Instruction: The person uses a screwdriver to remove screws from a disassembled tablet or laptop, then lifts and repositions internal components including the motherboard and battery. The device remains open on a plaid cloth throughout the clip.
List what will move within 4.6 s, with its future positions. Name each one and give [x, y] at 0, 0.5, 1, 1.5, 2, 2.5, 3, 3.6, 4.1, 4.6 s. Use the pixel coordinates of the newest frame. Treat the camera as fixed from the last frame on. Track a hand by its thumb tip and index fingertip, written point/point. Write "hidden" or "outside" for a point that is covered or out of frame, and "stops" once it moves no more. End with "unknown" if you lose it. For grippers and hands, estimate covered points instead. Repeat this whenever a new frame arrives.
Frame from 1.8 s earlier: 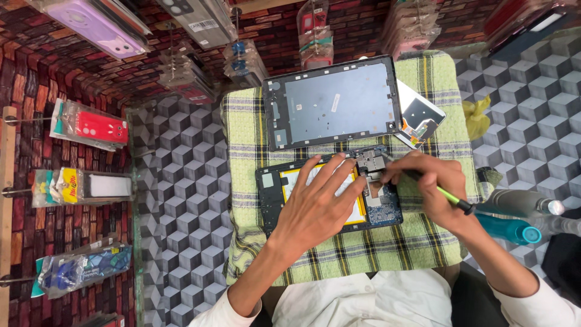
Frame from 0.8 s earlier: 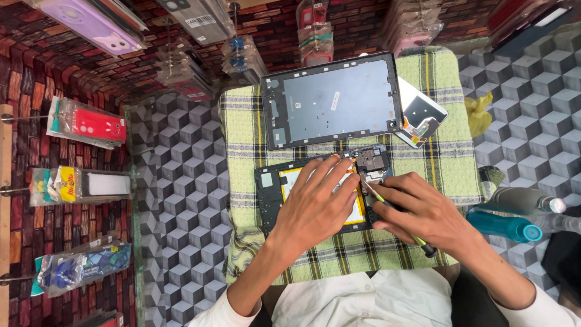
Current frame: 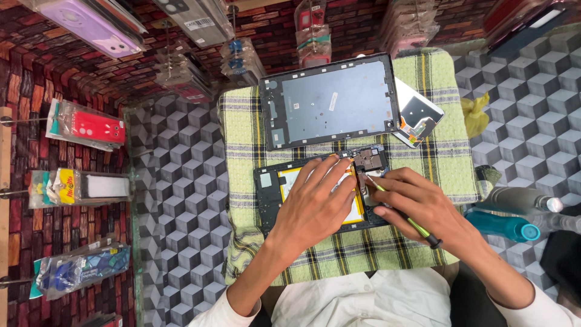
green and black screwdriver: [403, 213] [391, 210] [393, 213] [391, 216] [411, 215] [406, 208] [403, 203] [444, 184] [461, 171] [441, 147]
left hand: [350, 196]/[349, 179] [349, 195]/[353, 175] [350, 196]/[355, 173] [350, 195]/[354, 173] [346, 198]/[358, 176] [349, 199]/[359, 181] [361, 208]/[357, 186] [372, 235]/[361, 183] stops
right hand: [377, 210]/[376, 196] [369, 209]/[371, 196] [369, 211]/[372, 196] [370, 212]/[370, 201] [387, 205]/[387, 193] [381, 192]/[383, 184] [380, 191]/[379, 181] [414, 168]/[409, 156] [419, 169]/[420, 155] [405, 154]/[502, 108]

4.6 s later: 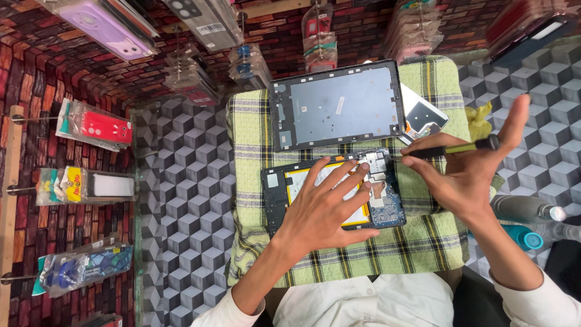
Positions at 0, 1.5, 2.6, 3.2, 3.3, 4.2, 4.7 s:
green and black screwdriver: [447, 150] [422, 150] [416, 155] [408, 163] [410, 162] [411, 159] [414, 159]
right hand: [410, 157]/[507, 112] [400, 164]/[444, 126] [411, 165]/[436, 137] [402, 174]/[425, 154] [395, 168]/[424, 148] [398, 170]/[430, 149] [395, 167]/[432, 143]

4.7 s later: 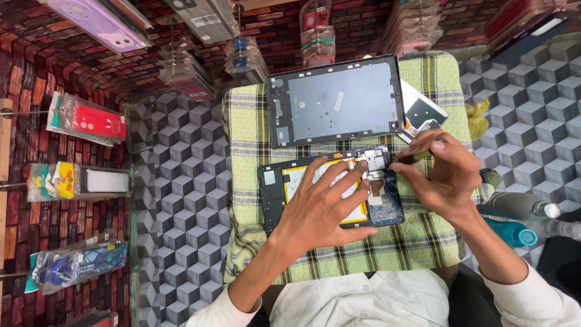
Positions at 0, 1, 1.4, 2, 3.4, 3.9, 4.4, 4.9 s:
green and black screwdriver: [414, 156] [407, 160] [408, 157] [412, 161] [412, 153] [418, 151] [427, 151] [427, 146]
left hand: [374, 231]/[361, 189] [374, 231]/[361, 189] [373, 231]/[360, 190] [374, 231]/[361, 189] [374, 231]/[362, 189] [373, 232]/[364, 182] [373, 232]/[362, 174] [373, 230]/[362, 176]
right hand: [394, 164]/[433, 140] [401, 172]/[425, 150] [398, 167]/[423, 147] [393, 170]/[435, 146] [401, 165]/[432, 143] [399, 161]/[444, 134] [407, 158]/[465, 132] [412, 150]/[469, 124]

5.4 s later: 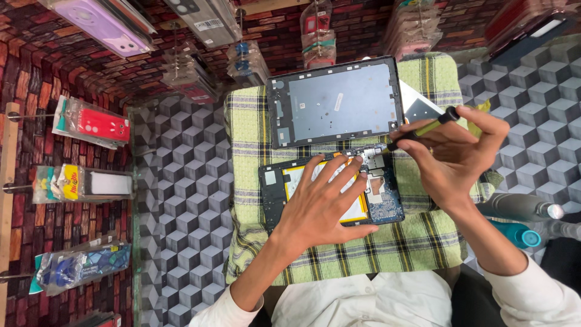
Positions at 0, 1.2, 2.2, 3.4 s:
green and black screwdriver: [420, 131] [347, 96] [417, 125] [394, 148]
left hand: [374, 229]/[361, 178] [375, 229]/[362, 178] [374, 216]/[362, 178] [349, 190]/[348, 183]
right hand: [404, 137]/[456, 111] [338, 105]/[362, 69] [403, 131]/[450, 98] [389, 150]/[430, 118]

